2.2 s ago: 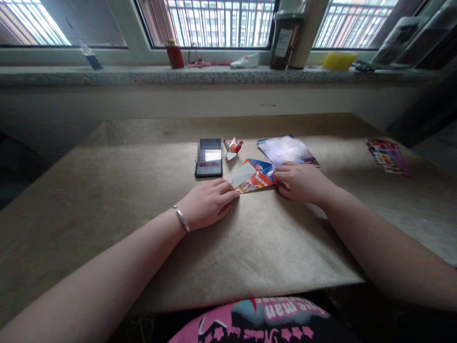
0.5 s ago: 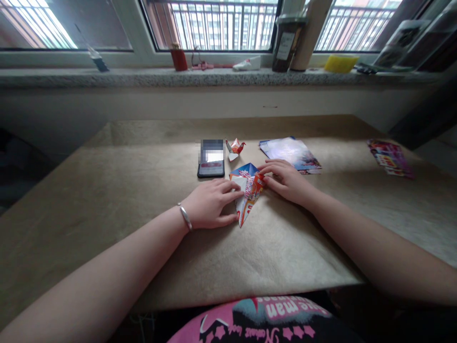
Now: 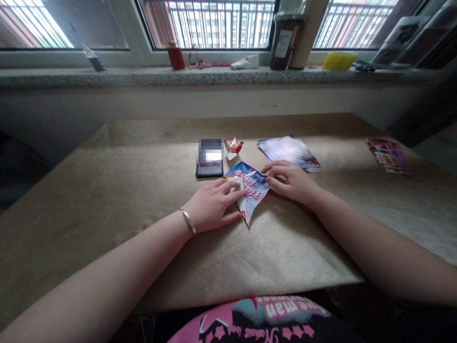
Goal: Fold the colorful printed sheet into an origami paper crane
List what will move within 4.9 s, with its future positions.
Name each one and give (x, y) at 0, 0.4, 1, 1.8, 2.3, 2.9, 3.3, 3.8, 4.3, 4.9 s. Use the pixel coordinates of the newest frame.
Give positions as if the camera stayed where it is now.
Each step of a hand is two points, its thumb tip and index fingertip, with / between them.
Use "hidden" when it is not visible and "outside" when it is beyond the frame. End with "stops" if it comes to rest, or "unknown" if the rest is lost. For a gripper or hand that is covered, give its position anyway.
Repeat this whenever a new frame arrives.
colorful printed paper sheet: (248, 190) (250, 190) (250, 194) (250, 194) (247, 190) (242, 182) (243, 178) (243, 179) (247, 186) (248, 192)
left hand: (244, 215)/(246, 194) (241, 208)/(246, 196) (237, 201)/(240, 184) (231, 199)/(238, 197) (223, 195)/(226, 194) (214, 193)/(214, 197) (223, 188)/(211, 194) (219, 188)/(209, 192) (230, 195)/(232, 197) (236, 203)/(236, 205)
right hand: (267, 179)/(268, 185) (264, 196)/(261, 190) (261, 203)/(253, 191) (264, 201)/(258, 191) (267, 201)/(259, 191) (275, 189)/(269, 191) (265, 183)/(270, 184) (266, 183)/(270, 184) (272, 186)/(272, 187) (273, 193)/(266, 195)

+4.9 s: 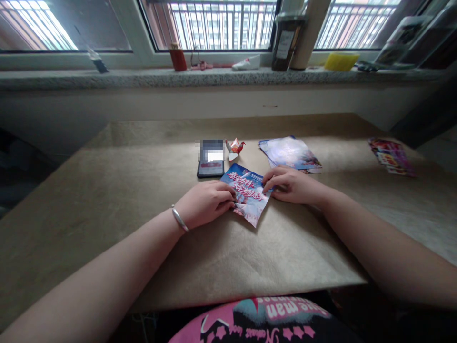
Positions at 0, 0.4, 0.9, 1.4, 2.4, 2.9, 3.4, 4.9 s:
colorful printed paper sheet: (246, 192) (246, 192) (242, 190) (240, 188) (238, 187) (241, 186) (243, 181) (245, 186)
left hand: (235, 203)/(235, 205) (240, 213)/(249, 202) (244, 213)/(252, 202) (246, 217)/(252, 201) (247, 219)/(256, 205) (247, 219)/(256, 204) (244, 213)/(252, 198) (244, 216)/(246, 188)
right hand: (272, 193)/(265, 195) (266, 202)/(259, 199) (259, 190)/(257, 190) (259, 186)/(259, 188) (260, 178)/(259, 180) (259, 179)/(263, 164) (264, 170)/(271, 173) (258, 189)/(263, 187)

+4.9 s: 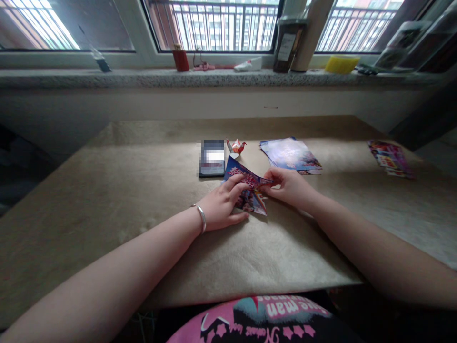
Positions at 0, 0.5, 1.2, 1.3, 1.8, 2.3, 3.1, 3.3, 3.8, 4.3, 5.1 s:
colorful printed paper sheet: (248, 187) (249, 187) (252, 182) (252, 179) (252, 190) (250, 190) (249, 184) (249, 182) (251, 178) (252, 174) (252, 166)
left hand: (247, 215)/(249, 188) (247, 208)/(248, 182) (241, 204)/(250, 191) (244, 201)/(243, 195) (243, 197)/(249, 186) (241, 195)/(248, 175) (243, 189)/(243, 175) (241, 188)/(245, 172) (238, 188)/(249, 167) (240, 195)/(251, 162) (246, 173)/(251, 162)
right hand: (261, 189)/(266, 187) (262, 191)/(266, 189) (261, 185)/(263, 181) (262, 182)/(263, 177) (259, 193)/(255, 191) (260, 191)/(255, 192) (262, 187)/(256, 186) (258, 192)/(255, 183) (259, 185)/(263, 185) (263, 176)/(267, 177) (264, 172)/(266, 176)

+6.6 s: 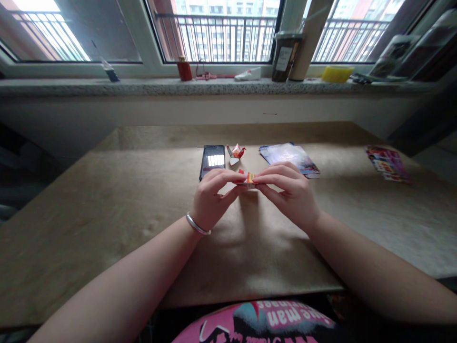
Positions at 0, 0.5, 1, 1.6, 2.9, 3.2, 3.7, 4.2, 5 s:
left hand: (246, 187)/(245, 181) (246, 185)/(245, 183) (246, 187)/(248, 185) (245, 185)/(250, 183) (248, 189)/(247, 190) (249, 190)/(250, 192) (249, 191)/(249, 195) (251, 192)/(250, 197) (248, 190)/(245, 193)
right hand: (260, 187)/(253, 184) (261, 186)/(254, 183) (261, 186)/(257, 184) (261, 186)/(260, 185) (258, 189)/(256, 191) (259, 191)/(255, 193) (259, 192)/(254, 194) (261, 191)/(258, 194) (267, 184)/(263, 186)

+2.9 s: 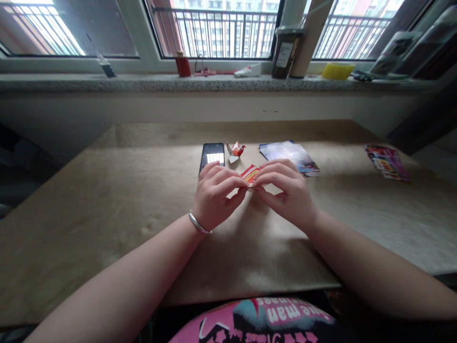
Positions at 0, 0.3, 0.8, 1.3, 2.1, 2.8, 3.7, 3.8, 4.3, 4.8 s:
left hand: (246, 187)/(245, 189) (248, 189)/(249, 190) (248, 190)/(248, 193) (249, 191)/(249, 195) (247, 188)/(243, 192) (231, 179)/(233, 180) (232, 181)/(235, 178) (235, 182)/(239, 180) (239, 184)/(243, 179) (234, 189)/(234, 184)
right hand: (257, 188)/(255, 190) (258, 190)/(254, 192) (258, 191)/(253, 192) (260, 189)/(257, 193) (266, 183)/(262, 185) (265, 181)/(265, 185) (257, 186)/(258, 188) (259, 183)/(259, 183) (263, 183)/(262, 185) (267, 199)/(264, 199)

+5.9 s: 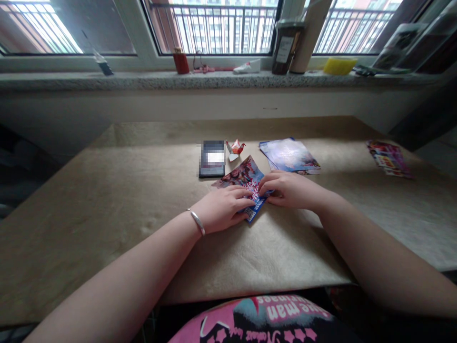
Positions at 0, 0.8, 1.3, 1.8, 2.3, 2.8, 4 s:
left hand: (248, 215)/(257, 206) (250, 215)/(257, 200) (253, 218)/(257, 199) (254, 218)/(258, 199) (253, 217)/(257, 196) (252, 214)/(254, 192) (253, 215)/(254, 192)
right hand: (267, 198)/(261, 199) (263, 191)/(261, 194) (264, 181)/(263, 183) (266, 177)/(265, 178) (264, 178)/(265, 178) (260, 182)/(263, 180) (263, 174)/(270, 182)

